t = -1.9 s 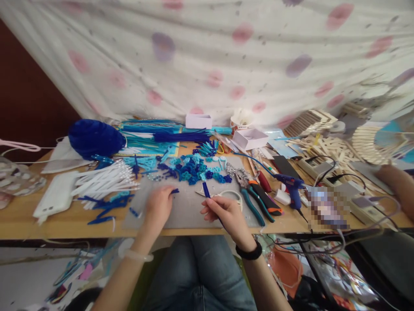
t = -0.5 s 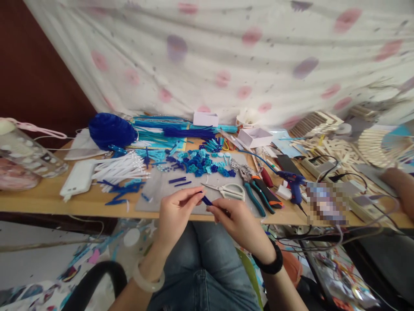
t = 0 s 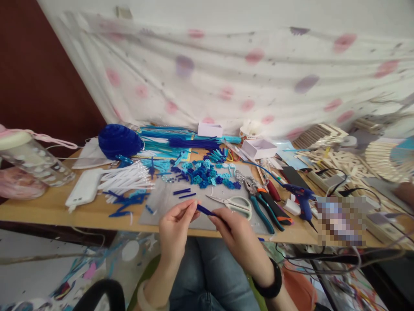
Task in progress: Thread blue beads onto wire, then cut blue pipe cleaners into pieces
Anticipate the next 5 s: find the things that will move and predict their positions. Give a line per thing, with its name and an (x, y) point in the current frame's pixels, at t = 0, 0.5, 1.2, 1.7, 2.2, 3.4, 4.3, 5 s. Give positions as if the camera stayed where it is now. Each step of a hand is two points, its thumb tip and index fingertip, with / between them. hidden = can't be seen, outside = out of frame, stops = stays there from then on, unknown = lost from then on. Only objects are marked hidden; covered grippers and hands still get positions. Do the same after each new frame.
long dark blue pipe cleaner: (210, 214) (207, 210) (215, 215) (211, 215) (207, 226) (225, 220) (228, 218) (230, 184)
bunch of short blue pipe cleaner pieces: (202, 210) (200, 208) (200, 209) (201, 218) (203, 229) (211, 224) (211, 224) (213, 213)
left hand: (196, 201)/(195, 198) (193, 202)/(190, 199) (192, 204)/(187, 202) (207, 217)/(215, 215) (215, 216)/(219, 221) (230, 220)/(225, 223) (233, 225)/(228, 224) (230, 207)/(226, 210)
right hand: (211, 216)/(209, 220) (209, 216)/(205, 210) (211, 215)/(210, 217) (217, 213)/(215, 218) (217, 213)/(215, 218) (228, 217)/(226, 221) (229, 219)/(230, 220) (254, 197)/(252, 198)

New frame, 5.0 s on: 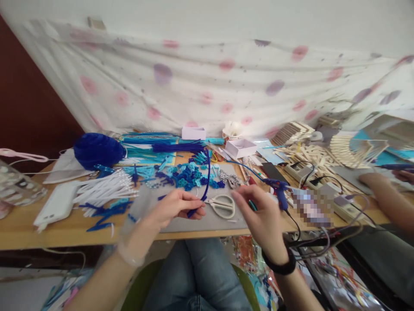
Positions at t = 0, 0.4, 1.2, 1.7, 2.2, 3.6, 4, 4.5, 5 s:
white-handled scissors: (219, 205) (219, 205) (219, 205) (219, 205) (219, 205) (219, 205) (216, 198) (219, 196) (220, 200)
long dark blue pipe cleaner: (208, 183) (216, 180) (218, 181) (224, 190) (236, 195) (200, 169) (217, 178) (216, 179) (217, 182)
bunch of short blue pipe cleaner pieces: (192, 213) (200, 212) (212, 202) (204, 203) (209, 207) (186, 187) (198, 186) (203, 187) (202, 187)
left hand: (207, 204)/(205, 208) (213, 203)/(213, 206) (205, 214)/(213, 211) (198, 209)/(200, 206) (198, 211)/(198, 212) (189, 184)/(190, 185) (198, 187)/(201, 196) (201, 190)/(200, 202) (201, 188)/(202, 201)
right hand: (228, 193)/(227, 194) (210, 193)/(211, 200) (215, 189)/(216, 199) (216, 192)/(215, 204) (220, 197)/(218, 210) (218, 228)/(220, 209) (223, 212)/(215, 202) (225, 206)/(219, 203) (212, 200)/(219, 205)

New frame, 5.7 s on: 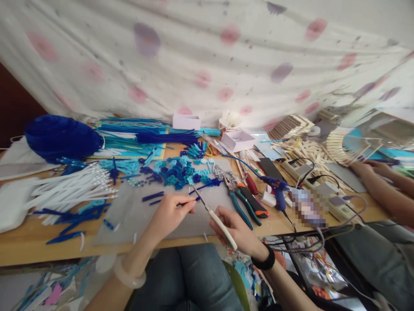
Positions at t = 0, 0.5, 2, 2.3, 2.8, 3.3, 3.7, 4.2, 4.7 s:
white-handled scissors: (215, 219) (226, 218) (247, 218) (257, 208) (240, 192) (238, 195) (237, 195) (299, 194) (321, 198)
long dark blue pipe cleaner: (202, 187) (202, 187) (202, 187) (210, 185) (218, 188) (217, 199) (218, 198) (272, 188) (274, 198)
bunch of short blue pipe cleaner pieces: (196, 200) (152, 186) hidden hidden (209, 190) (199, 203) (185, 199) (230, 204) (239, 223)
left hand: (196, 201)/(197, 212) (156, 190)/(153, 191) (192, 186)/(195, 185) (202, 188)/(205, 190) (211, 193)/(209, 196) (207, 210)/(199, 204) (195, 199)/(196, 197) (255, 218)/(243, 223) (262, 238)/(254, 238)
right hand: (207, 221)/(219, 226) (218, 219)/(230, 224) (234, 220)/(243, 223) (242, 213)/(249, 217) (222, 198)/(231, 197) (216, 202)/(228, 200) (215, 204)/(229, 201) (266, 196)/(278, 198) (284, 197)/(296, 200)

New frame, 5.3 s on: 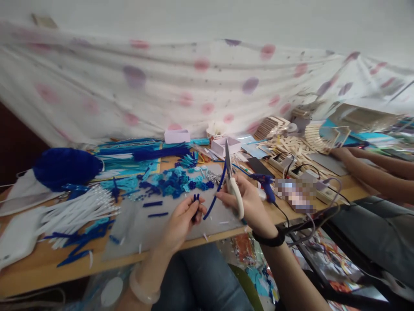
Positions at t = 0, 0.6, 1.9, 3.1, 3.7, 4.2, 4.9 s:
white-handled scissors: (233, 183) (212, 184) (207, 206) (210, 205) (219, 196) (215, 201) (214, 206)
long dark blue pipe cleaner: (217, 192) (201, 188) (185, 185) (185, 187) (189, 190) (201, 198) (202, 200)
bunch of short blue pipe cleaner pieces: (196, 202) (195, 208) (190, 201) (192, 204) (195, 209) (202, 220) (202, 221)
left hand: (205, 201)/(204, 202) (204, 207)/(205, 207) (200, 202)/(201, 205) (203, 203)/(202, 204) (205, 209)/(205, 211) (211, 222)/(212, 228) (213, 223)/(213, 226)
right hand: (214, 194)/(230, 190) (196, 200)/(212, 190) (205, 211)/(210, 207) (206, 211)/(215, 207) (206, 211)/(218, 201) (202, 219)/(214, 202) (200, 219)/(214, 205)

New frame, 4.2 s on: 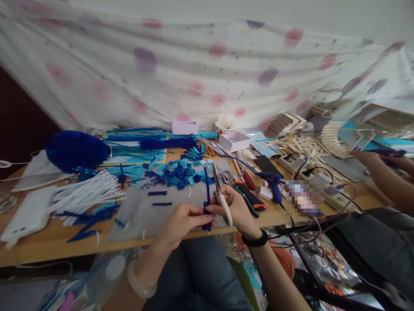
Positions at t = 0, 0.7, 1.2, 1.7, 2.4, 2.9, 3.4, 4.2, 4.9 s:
white-handled scissors: (221, 197) (219, 201) (217, 206) (220, 208) (222, 209) (222, 211) (236, 208) (225, 211) (225, 211)
long dark blue pipe cleaner: (208, 192) (208, 194) (194, 188) (196, 190) (196, 193) (198, 195) (207, 191) (214, 191) (215, 191)
bunch of short blue pipe cleaner pieces: (206, 214) (206, 215) (199, 200) (200, 201) (200, 203) (202, 203) (203, 210) (201, 207) (201, 204)
left hand: (216, 217)/(216, 223) (218, 218)/(217, 221) (209, 200)/(209, 200) (210, 200)/(211, 202) (211, 203)/(211, 204) (213, 203)/(213, 204) (212, 214)/(211, 224) (210, 215)/(203, 220) (210, 211)/(203, 215)
right hand: (207, 213)/(219, 197) (205, 212)/(220, 200) (208, 212)/(221, 208) (211, 212)/(223, 208) (210, 214)/(223, 208) (212, 215)/(225, 210) (224, 218)/(235, 208) (216, 218)/(218, 215) (216, 214)/(219, 214)

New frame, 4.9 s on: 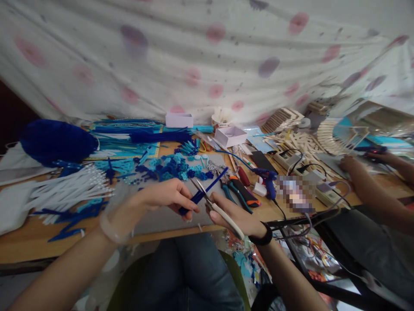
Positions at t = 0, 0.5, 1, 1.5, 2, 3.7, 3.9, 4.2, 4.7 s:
white-handled scissors: (217, 209) (220, 209) (215, 208) (225, 189) (210, 194) (245, 199) (244, 201) (235, 198) (223, 193)
long dark blue pipe cleaner: (207, 189) (211, 189) (197, 192) (202, 199) (201, 211) (207, 204) stops
bunch of short blue pipe cleaner pieces: (192, 202) (195, 199) (190, 197) (187, 192) (196, 216) (197, 197) (198, 200) (201, 205) (200, 199)
left hand: (202, 210)/(194, 214) (203, 208)/(195, 213) (199, 205)/(191, 208) (194, 199)/(192, 202) (205, 224)/(204, 230) (192, 198)/(196, 201) unknown
right hand: (207, 214)/(211, 212) (208, 211)/(216, 215) (201, 210)/(213, 214) (209, 192)/(220, 197) (194, 201)/(207, 201) (230, 202)/(238, 208) (227, 201)/(236, 205) (221, 204)/(234, 203) (207, 203)/(221, 196)

